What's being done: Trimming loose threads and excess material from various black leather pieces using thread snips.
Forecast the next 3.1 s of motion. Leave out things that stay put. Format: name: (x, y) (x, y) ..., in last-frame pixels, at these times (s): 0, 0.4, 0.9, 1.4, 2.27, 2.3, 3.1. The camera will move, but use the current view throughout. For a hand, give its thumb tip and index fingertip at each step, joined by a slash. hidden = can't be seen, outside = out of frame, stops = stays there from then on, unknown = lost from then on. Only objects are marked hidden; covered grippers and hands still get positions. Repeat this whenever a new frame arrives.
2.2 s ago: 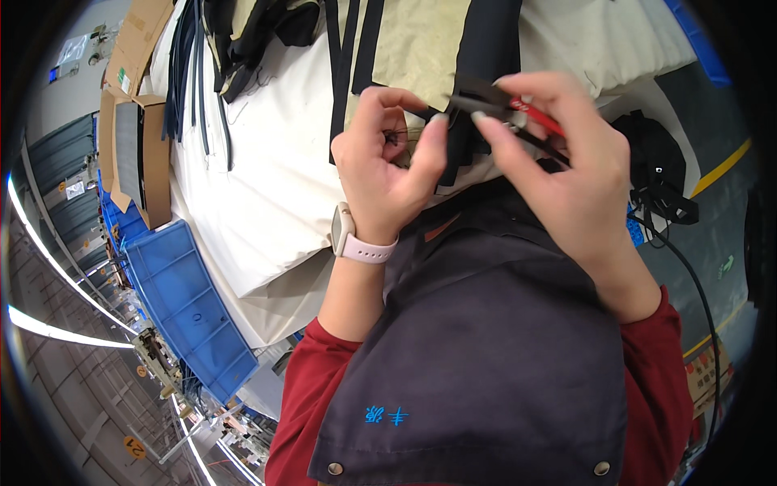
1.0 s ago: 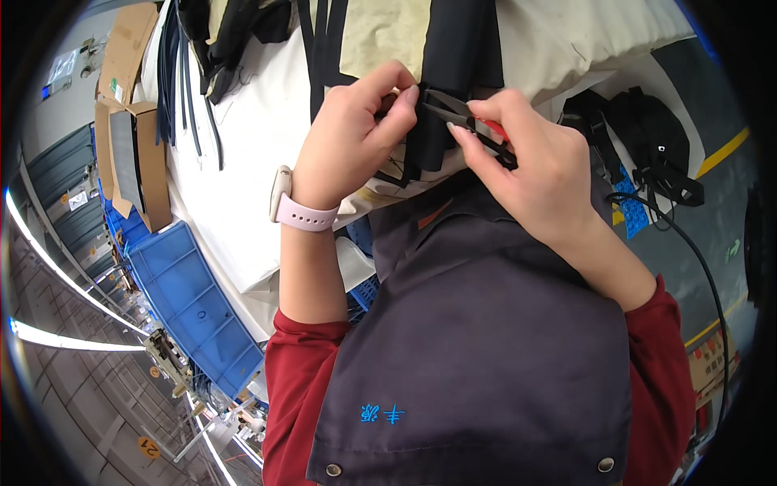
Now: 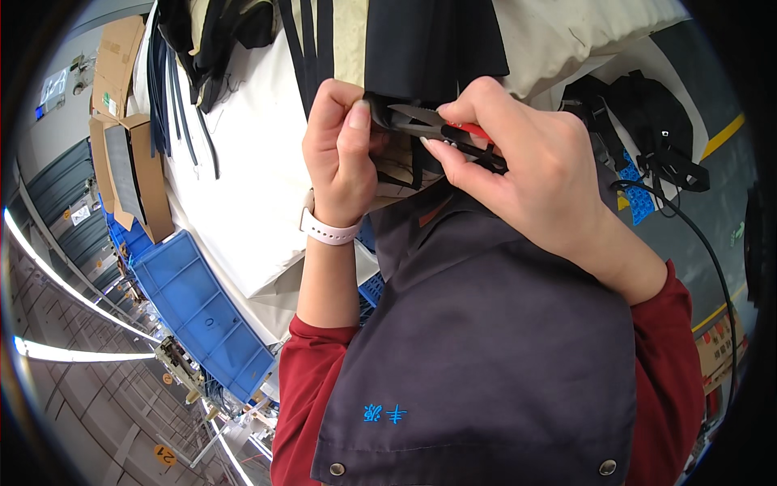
red-handled thread snips: (447, 131) (453, 141) (449, 140) (427, 149) (490, 126) (492, 125) (453, 137)
stack of black panels with beige lining: (386, 51) (382, 51) (384, 50) (385, 49) (393, 65) stops
left hand: (354, 101)/(370, 107) (355, 99)/(369, 108) (357, 99)/(373, 108) (357, 96)/(372, 106) (435, 128)/(415, 152) (434, 131)/(416, 155) (424, 153)/(418, 172)
right hand: (449, 144)/(463, 121) (438, 150)/(465, 129) (438, 153)/(456, 124) (413, 178)/(442, 147) (475, 152)/(481, 106) (476, 146)/(483, 106) (459, 147)/(464, 127)

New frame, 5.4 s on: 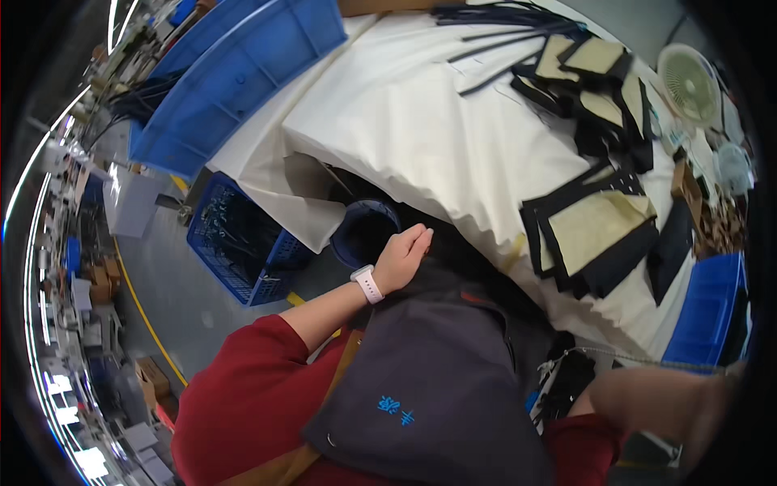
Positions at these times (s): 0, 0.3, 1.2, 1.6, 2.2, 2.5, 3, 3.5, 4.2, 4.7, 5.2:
red-handled thread snips: hidden hidden (673, 273) (709, 296) (660, 317) (684, 324) (638, 288) (639, 313) (615, 261) (636, 289) (626, 283)
stack of black panels with beige lining: (591, 231) (591, 231) (591, 231) (591, 231) (591, 231) (591, 231) (591, 231) (591, 231) (569, 203) (601, 225) (624, 200)
black zippered panel: (669, 249) (669, 249) (659, 236) (664, 244) (615, 230) (629, 225) (603, 244) (601, 250) (592, 233) (612, 243) (621, 236)
left hand: (421, 233)/(415, 250) (342, 235)/(340, 234) (450, 263)/(465, 262) (606, 195)/(615, 250) (582, 211)/(591, 195) (591, 215)/(599, 206) (571, 258)/(576, 275) (535, 169)/(531, 158) (584, 212)/(564, 204) (582, 242)/(583, 213) (578, 232)/(591, 184)

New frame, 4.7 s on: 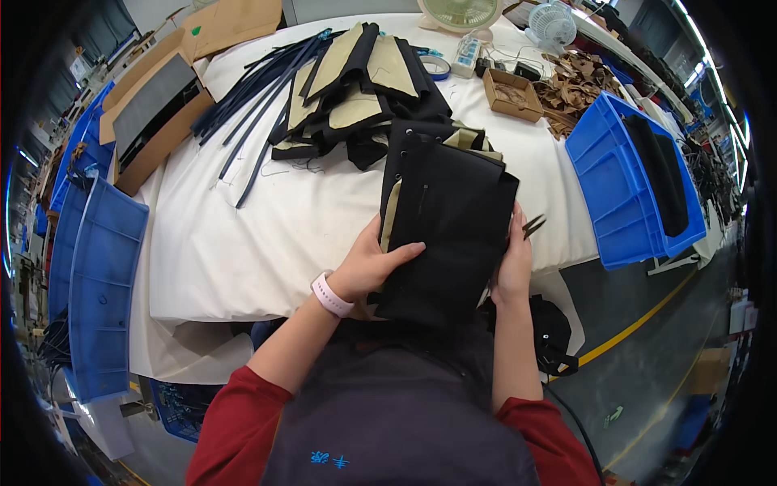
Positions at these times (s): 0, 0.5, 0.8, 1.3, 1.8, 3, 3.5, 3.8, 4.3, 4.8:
red-handled thread snips: (529, 228) (510, 236) (568, 247) (551, 221) (559, 231) (529, 136) (511, 165) (500, 183) (480, 214) (483, 221)
stack of black panels with beige lining: (435, 216) (435, 184) (501, 126) (554, 177) (548, 176) stops
black zippered panel: (452, 231) (446, 229) (510, 159) (567, 173) stops
black zippered panel with beige lining: hidden hidden hidden hidden (343, 60) (346, 75) (322, 75) (260, 12) (387, 96) (421, 205)
black zippered panel with beige lining: hidden hidden hidden hidden (393, 62) (393, 62) (424, 83) (440, 98) (427, 231) (462, 208)
left hand: (425, 247)/(417, 212) (412, 243)/(399, 186) (455, 175)/(442, 150) (519, 183)/(505, 147) (343, 131)/(319, 91) (402, 102)/(400, 93) (346, 110)/(345, 91) (231, 28)/(239, 35) (354, 177)/(398, 146) (393, 268)/(425, 248)
right hand: (526, 214)/(511, 200) (493, 212)/(484, 189) (596, 235)/(585, 207) (549, 225)/(554, 201) (561, 225)/(563, 208) (520, 131)/(519, 121) (431, 100)/(458, 94) (461, 115)/(474, 110) (462, 210)/(465, 191) (468, 216)/(481, 181)

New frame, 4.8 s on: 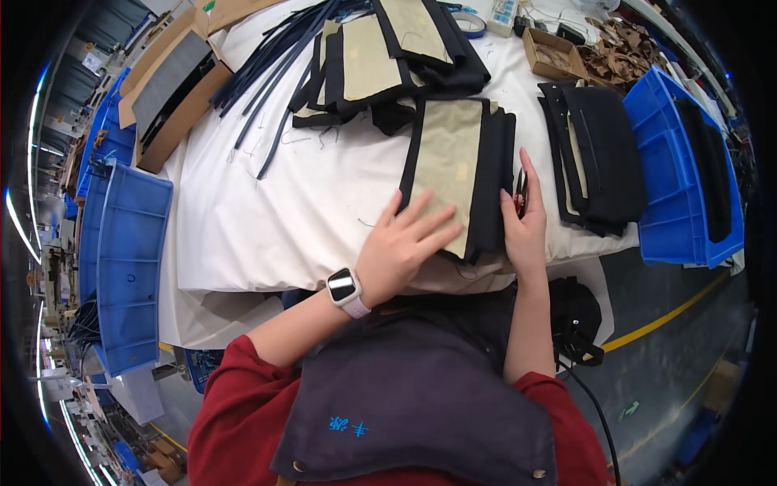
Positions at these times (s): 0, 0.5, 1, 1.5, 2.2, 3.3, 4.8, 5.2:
red-handled thread snips: (521, 197) (567, 187) (505, 193) (552, 202) hidden (452, 130) (507, 211) (549, 222)
black zippered panel with beige lining: (452, 176) (447, 170) (444, 203) (468, 182) (420, 209) (420, 209) hidden hidden
black zippered panel with beige lining: (498, 182) (471, 150) (389, 226) (389, 226) (389, 226) hidden hidden hidden
black zippered panel with beige lining: (370, 58) (370, 58) (370, 58) (370, 58) (357, 50) (269, 167) (443, 210) (465, 201)
black zippered panel with beige lining: (415, 27) (415, 27) (415, 27) (415, 27) (412, 21) (429, 44) stops
black zippered panel with beige lining: hidden hidden hidden hidden hidden (321, 62) (353, 40) (356, 160)
left hand: (420, 242)/(456, 223) (413, 181)/(414, 155) (372, 110)/(378, 101) (348, 157)/(346, 155) (339, 85)/(341, 76) (188, 70)/(201, 72) (308, 48)/(309, 50) (285, 6)/(296, 7)
right hand: (506, 190)/(522, 152) (536, 187)/(552, 137) (474, 196)/(489, 169) (517, 199)/(525, 161) (420, 59)/(426, 47) (412, 138)/(400, 136) (478, 212)/(490, 188) (555, 254)/(536, 148)

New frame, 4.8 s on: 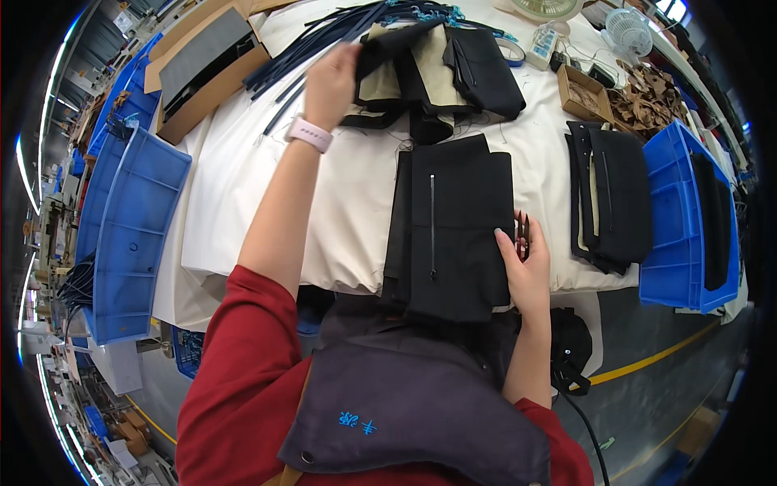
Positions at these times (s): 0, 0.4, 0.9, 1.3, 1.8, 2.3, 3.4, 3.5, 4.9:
red-handled thread snips: (522, 238) (569, 253) (509, 234) (509, 232) (562, 224) (541, 246) (441, 245) (438, 249) (425, 271)
black zippered panel with beige lining: (461, 228) (497, 225) hidden hidden hidden hidden hidden hidden hidden
black zippered panel with beige lining: (486, 73) (486, 73) (488, 70) (488, 114) (481, 208) (475, 227) (461, 202) stops
black zippered panel with beige lining: (401, 51) (401, 170) (437, 222) (437, 222) (437, 222) (437, 222) hidden hidden hidden
left hand: (356, 50)/(355, 53) (358, 6)/(367, 9) (482, 115)/(487, 88) outside (435, 294)/(460, 257) (426, 285)/(419, 270) (396, 257)/(399, 256) (396, 261)/(398, 260) (396, 277)/(393, 279)
right hand: (495, 236)/(509, 214) (574, 281)/(563, 185) (472, 234)/(498, 208) (489, 231)/(498, 204) (546, 215)/(546, 205) (514, 232)/(531, 222) (435, 256)/(440, 237) (434, 259)/(440, 239) (429, 278)/(428, 266)

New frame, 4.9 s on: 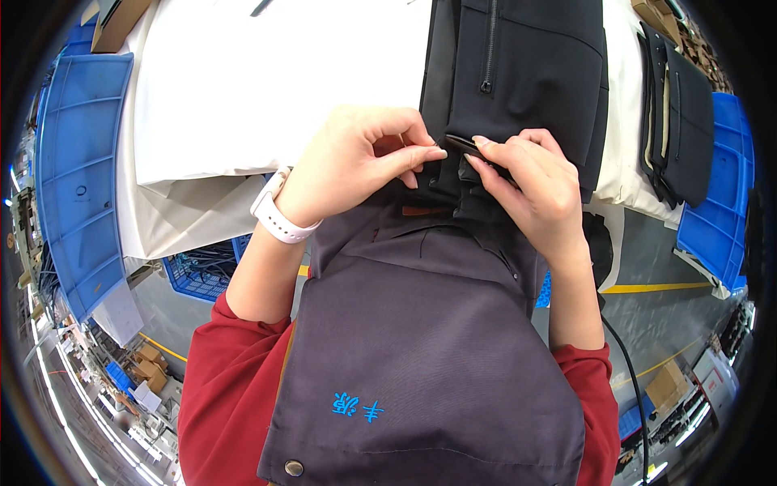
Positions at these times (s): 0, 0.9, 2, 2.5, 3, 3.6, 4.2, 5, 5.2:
red-handled thread snips: (477, 151) (471, 148) (520, 186) (514, 129) (509, 126) (495, 150) (437, 151) stops
black zippered panel with beige lining: (524, 73) (524, 73) (534, 100) (505, 86) (507, 78) (486, 77) stops
left hand: (431, 155)/(426, 157) (428, 160)/(425, 162) (470, 160)/(463, 158) (436, 135)/(436, 141) (456, 151)/(438, 126) (404, 141)/(409, 138) (393, 158)/(393, 158) stops
right hand: (479, 160)/(484, 145) (474, 158)/(481, 140) (502, 174)/(498, 148) (518, 104)/(487, 103) (517, 111)/(491, 108) (474, 162)/(483, 131) (446, 159)/(460, 156) (441, 164)/(447, 148) (440, 163)/(449, 149)

